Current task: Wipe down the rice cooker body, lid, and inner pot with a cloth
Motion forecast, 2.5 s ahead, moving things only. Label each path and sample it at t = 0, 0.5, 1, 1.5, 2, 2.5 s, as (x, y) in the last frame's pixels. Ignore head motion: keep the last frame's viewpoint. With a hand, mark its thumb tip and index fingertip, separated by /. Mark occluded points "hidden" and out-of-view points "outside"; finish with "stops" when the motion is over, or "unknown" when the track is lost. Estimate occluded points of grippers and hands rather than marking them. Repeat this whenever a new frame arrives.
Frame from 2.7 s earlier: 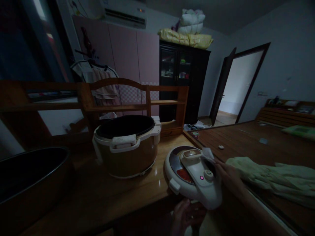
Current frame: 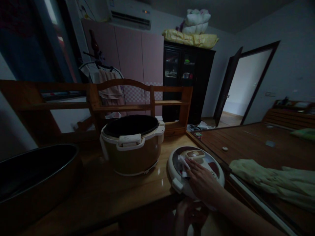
small white wiping cloth: (183, 164) (178, 155) (175, 161) (173, 156) (178, 169) (171, 165)
left hand: (193, 198)/(199, 201) (194, 196)/(199, 197) (196, 194)/(198, 193) (196, 196)/(199, 195) (198, 200)/(199, 200) (192, 195)/(195, 192)
right hand: (190, 179)/(183, 166) (186, 170)/(178, 161) (182, 174)/(176, 168) (174, 165)/(173, 162) (185, 179)/(179, 176) (173, 178)/(171, 173)

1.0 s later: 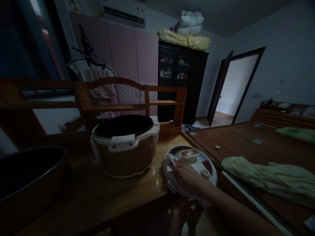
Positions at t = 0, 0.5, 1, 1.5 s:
small white wiping cloth: (170, 161) (168, 155) (173, 169) (166, 165)
left hand: (190, 193)/(193, 191) (190, 195)/(193, 193) (192, 198)/(194, 198) (187, 194)/(189, 190)
right hand: (177, 173)/(171, 168) (169, 164)/(168, 162) (180, 178)/(174, 176) (168, 178)/(166, 173)

